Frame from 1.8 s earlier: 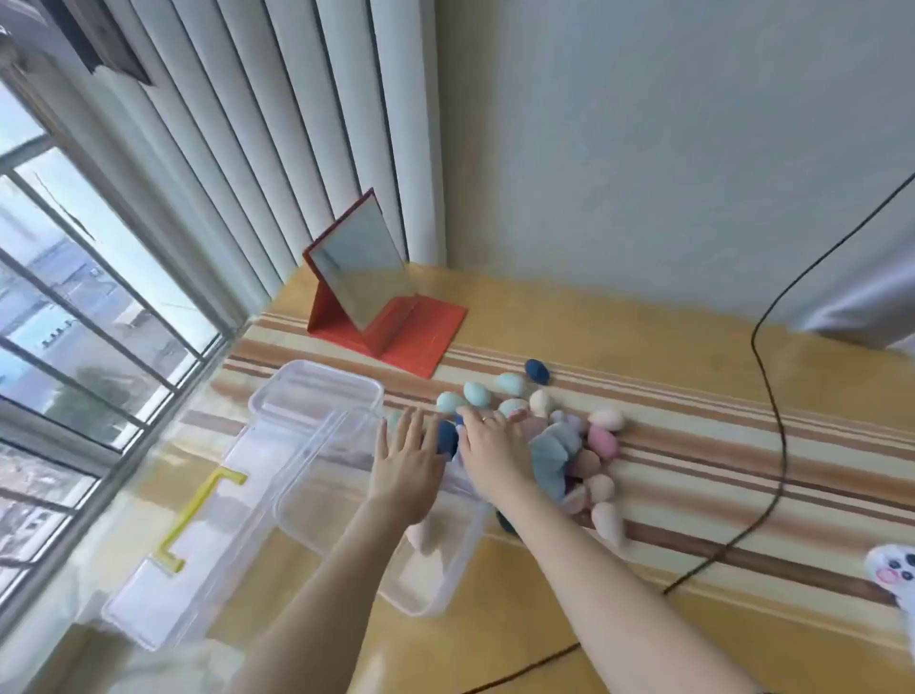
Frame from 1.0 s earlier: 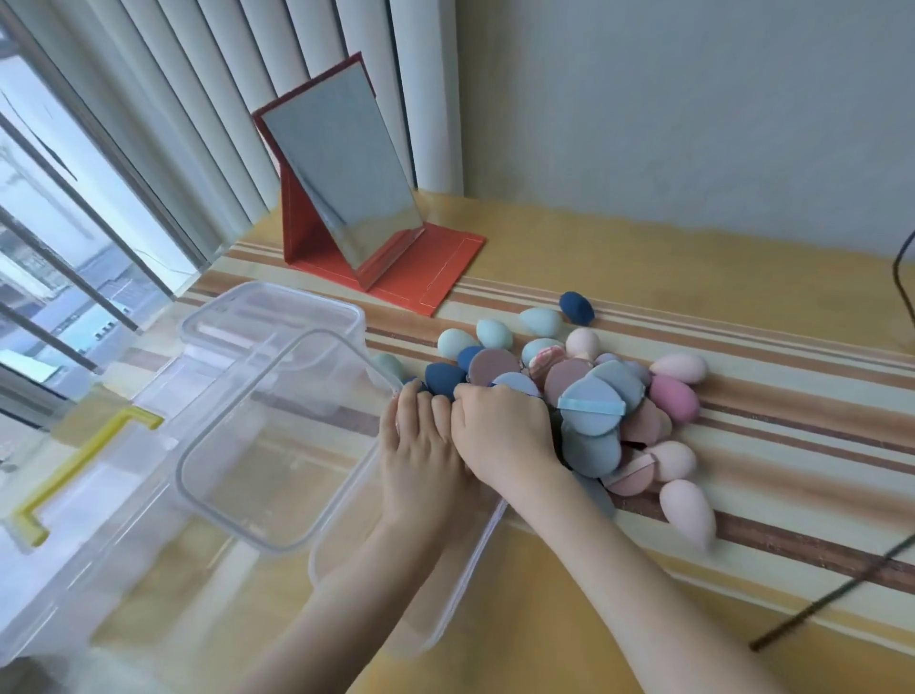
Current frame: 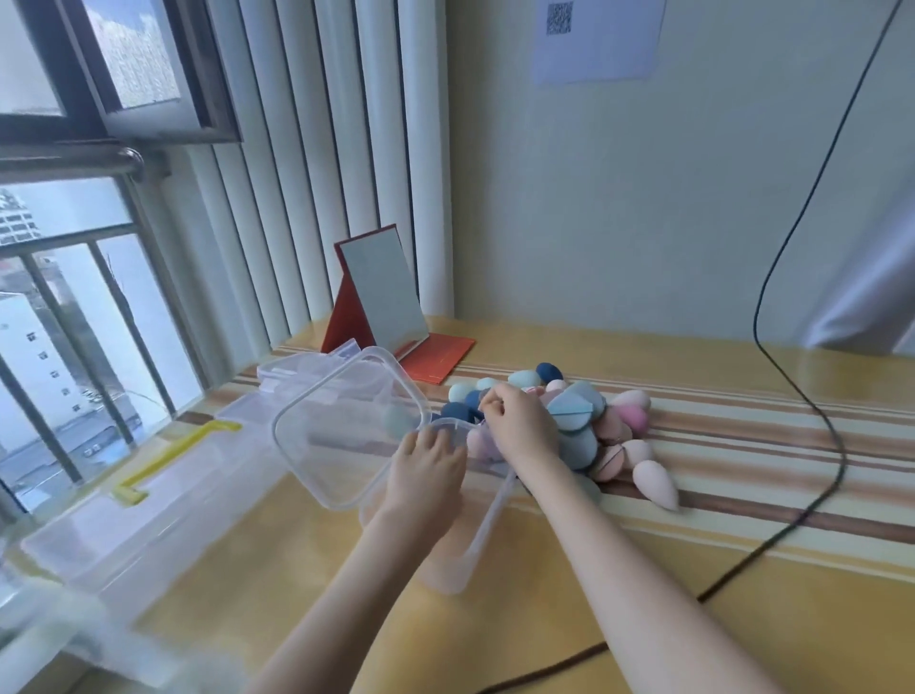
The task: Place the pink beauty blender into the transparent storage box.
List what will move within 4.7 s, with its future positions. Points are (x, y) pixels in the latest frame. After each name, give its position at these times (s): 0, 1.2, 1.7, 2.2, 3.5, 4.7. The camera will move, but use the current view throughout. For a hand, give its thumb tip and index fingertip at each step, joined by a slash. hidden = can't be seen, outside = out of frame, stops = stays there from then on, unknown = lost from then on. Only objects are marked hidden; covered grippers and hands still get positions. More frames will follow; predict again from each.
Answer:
transparent storage box with hinged lid: (443, 522) (443, 522) (443, 522) (443, 522) (446, 524) (469, 531)
pale pink beauty blender: hidden (438, 400) (441, 385) (466, 394) (397, 425) (396, 461)
pale pink beauty blender: (480, 444) (491, 436) (473, 383) (490, 403) hidden (427, 473)
left hand: (450, 467)/(456, 442) (446, 380)/(457, 401) (438, 353)/(463, 378) (475, 362)/(479, 392) (425, 410)/(413, 442) (415, 445)/(433, 446)
right hand: (498, 402)/(486, 408) (488, 425)/(480, 412) (474, 379)/(480, 377) (544, 397)/(541, 395) (458, 486)/(459, 474) (414, 502)/(416, 474)

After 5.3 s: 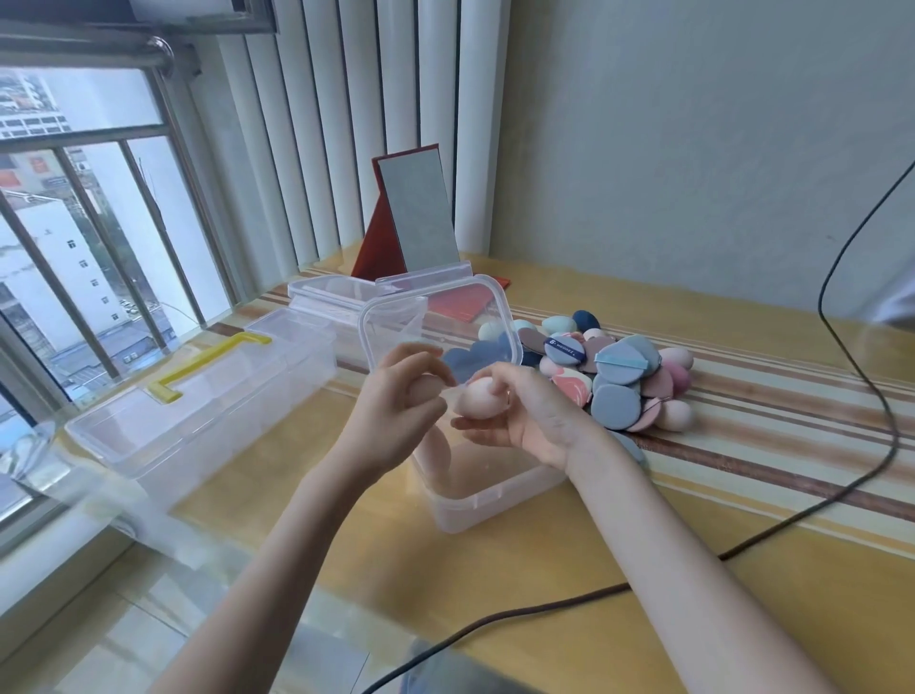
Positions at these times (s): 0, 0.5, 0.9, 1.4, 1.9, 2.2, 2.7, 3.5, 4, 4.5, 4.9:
pale pink beauty blender: (425, 391) hidden hidden hidden hidden (461, 426) (461, 428) (463, 432) (450, 479) (437, 487) (437, 487)
pale pink beauty blender: (482, 399) (461, 433) (465, 452) (448, 463) (440, 467) hidden hidden hidden hidden (427, 459) (427, 459)
left hand: (441, 402)/(457, 391) (439, 446)/(442, 413) (450, 426)/(439, 411) (443, 417)/(443, 402) (444, 413)/(460, 405) (459, 475)/(480, 403) (451, 464)/(461, 408) (448, 463)/(454, 419) (444, 443)/(456, 440) (433, 449)/(457, 424) (440, 448)/(451, 445)
right hand: (483, 390)/(465, 385) (462, 440)/(457, 414) (457, 486)/(441, 433) (446, 482)/(440, 440) (444, 478)/(448, 437) (455, 485)/(444, 441) (468, 451)/(443, 434) (457, 440)/(447, 412) (459, 486)/(452, 471) (468, 488)/(456, 479) (447, 493)/(447, 474)

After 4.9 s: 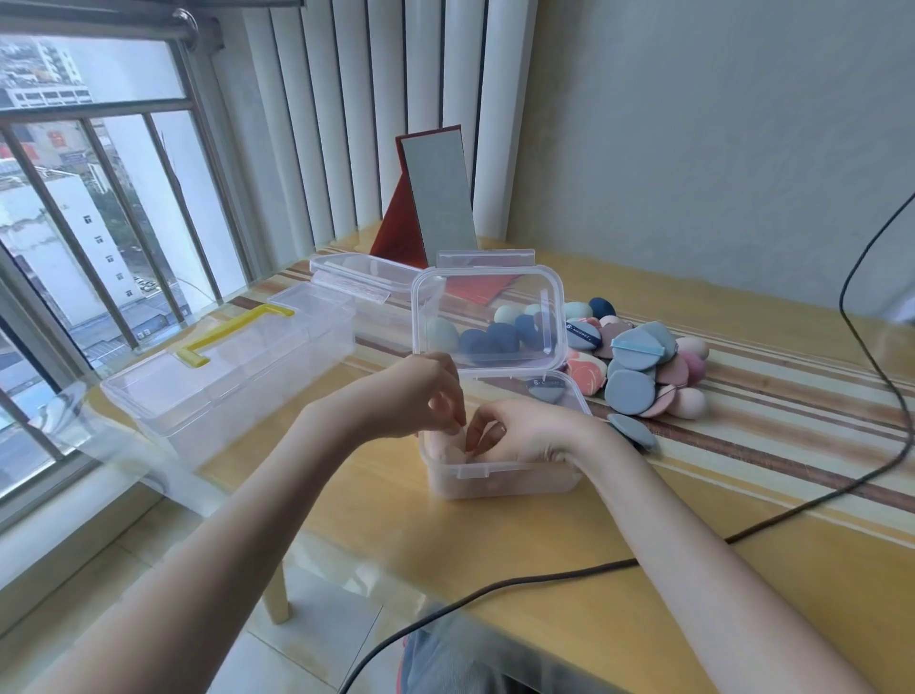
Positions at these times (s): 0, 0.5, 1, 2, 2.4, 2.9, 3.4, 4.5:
pale pink beauty blender: (689, 403) (689, 403) (689, 403) (689, 403) (685, 402) (666, 357) hidden (631, 307)
dusty pink puff with ribbon: (659, 401) (659, 401) (659, 401) (659, 401) (659, 401) (657, 409) (654, 417) (681, 429)
left hand: (457, 423)/(468, 421) (433, 372)/(446, 367) (431, 375)/(447, 364) (521, 351)/(543, 342) (561, 358)/(578, 354) (661, 331)/(636, 354) (632, 346)/(628, 340) (654, 336)/(640, 312)
right hand: (463, 466)/(462, 448) (465, 464)/(460, 420) (463, 447)/(444, 416) (603, 342)/(592, 333) (666, 407)/(686, 379) (642, 359)/(679, 345) (675, 402)/(657, 365) (706, 345)/(688, 319)

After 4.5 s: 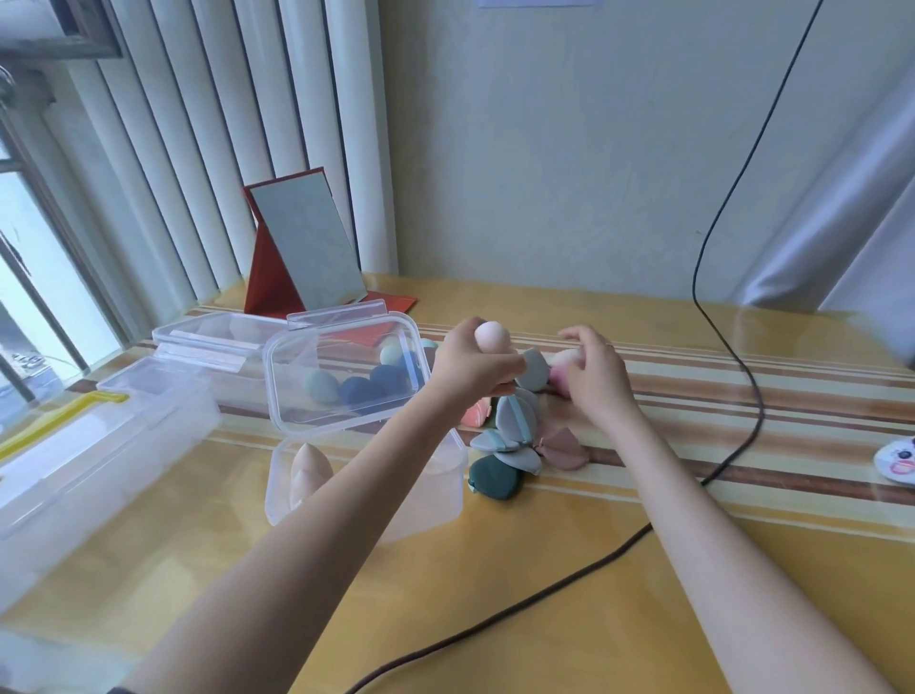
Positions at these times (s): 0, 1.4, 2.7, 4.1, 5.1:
pale pink beauty blender: (492, 338) (283, 377) (324, 418) (310, 414) (338, 447)
pale pink beauty blender: (566, 358) (360, 452) hidden (344, 463) (344, 463)
pale pink beauty blender: hidden hidden (342, 467) (356, 494) (354, 498)
left hand: (519, 362)/(504, 340) (330, 381)/(308, 373) (353, 427)/(340, 415) (341, 413)/(325, 417) (381, 466)/(358, 445)
right hand: (577, 359)/(559, 336) (362, 442)/(362, 425) (350, 447)/(336, 400) (365, 498)/(347, 471) (329, 457)/(354, 429)

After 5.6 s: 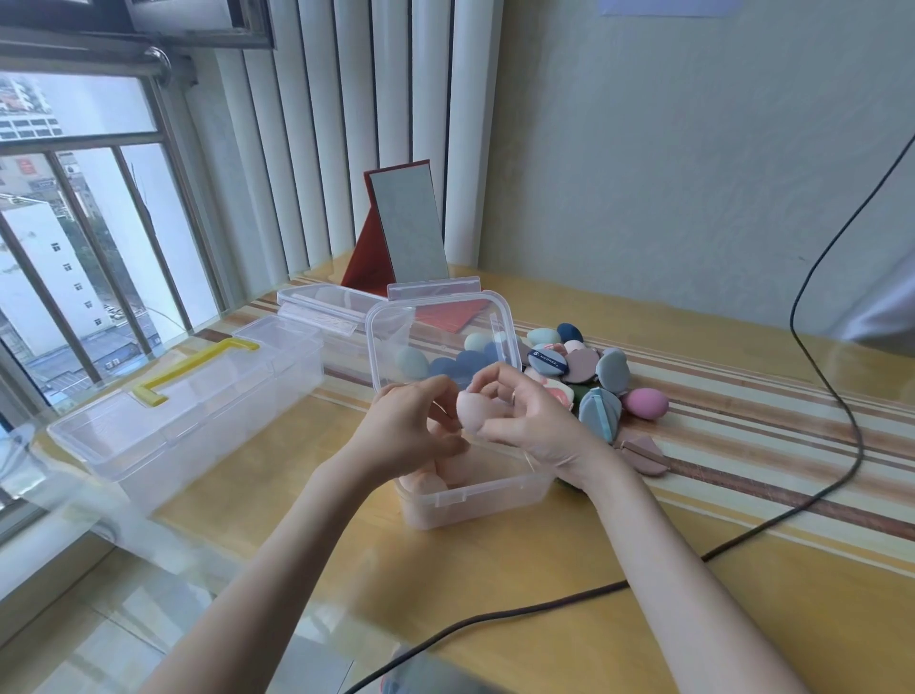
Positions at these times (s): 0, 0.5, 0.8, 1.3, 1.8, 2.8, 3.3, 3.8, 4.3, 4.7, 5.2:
pale pink beauty blender: (480, 412) (468, 471) (469, 480) (470, 482) (471, 487) (471, 487) (471, 487) (471, 487) (473, 487) (455, 481) (456, 487)
pale pink beauty blender: (455, 467) (455, 467) (455, 467) (446, 444) (448, 445) (458, 452) (449, 455) (445, 460) hidden hidden hidden
left hand: (469, 446)/(459, 411) (464, 441)/(464, 418) (449, 453)/(466, 424) (453, 442)/(468, 434) (456, 448)/(470, 437) (405, 404)/(441, 403) (445, 424)/(458, 420) (443, 411)/(453, 411) (458, 444)/(463, 440) (454, 435)/(459, 435) (460, 436)/(460, 438)
right hand: (474, 431)/(467, 399) (491, 469)/(468, 449) (496, 473)/(475, 462) (466, 474)/(448, 469) (478, 478)/(467, 455) (479, 445)/(442, 416) (459, 457)/(460, 446) (444, 461)/(459, 450) (444, 467)/(459, 454) (457, 481)/(448, 461) (471, 471)/(455, 461)

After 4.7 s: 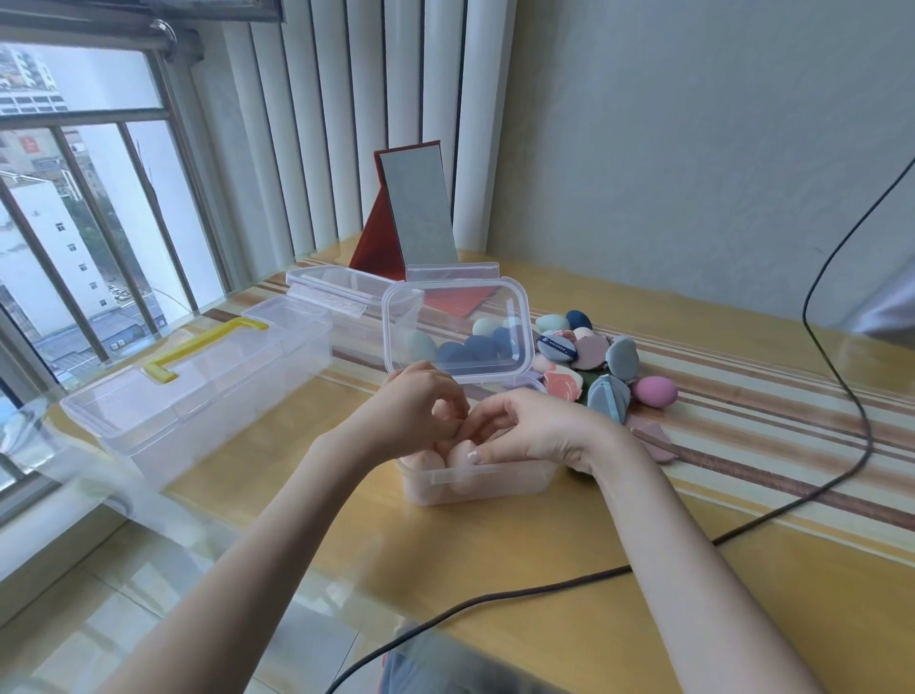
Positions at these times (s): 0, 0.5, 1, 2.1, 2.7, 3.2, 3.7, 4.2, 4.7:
cream-pink beauty blender: (583, 333) (583, 333) (583, 333) (583, 333) (591, 341) (599, 349) (608, 359) (617, 355) (616, 347)
pale pink beauty blender: (543, 362) (543, 362) (543, 362) (543, 362) hidden hidden (570, 345) (593, 332) (587, 349)
blue puff with navy strap: (558, 348) (558, 348) (558, 348) (558, 348) (558, 348) (560, 340) (563, 333) (579, 336) hidden
gray-blue puff: (622, 358) (622, 358) (622, 358) (622, 358) (633, 375) (651, 385) (660, 409) stops
left hand: (463, 418)/(467, 419) (469, 419)/(468, 421) (463, 377)/(471, 393) (638, 409)/(628, 372) (589, 358)/(560, 331) (593, 356)/(569, 347) (580, 347)/(573, 325) (585, 359)/(584, 318) (592, 352)/(592, 335)
right hand: (466, 463)/(457, 443) (479, 454)/(464, 444) (506, 419)/(492, 418) (664, 356)/(647, 343) (583, 336)/(577, 341) (592, 371)/(568, 360) (600, 371)/(572, 350) (609, 364)/(589, 315) (583, 345)/(598, 350)

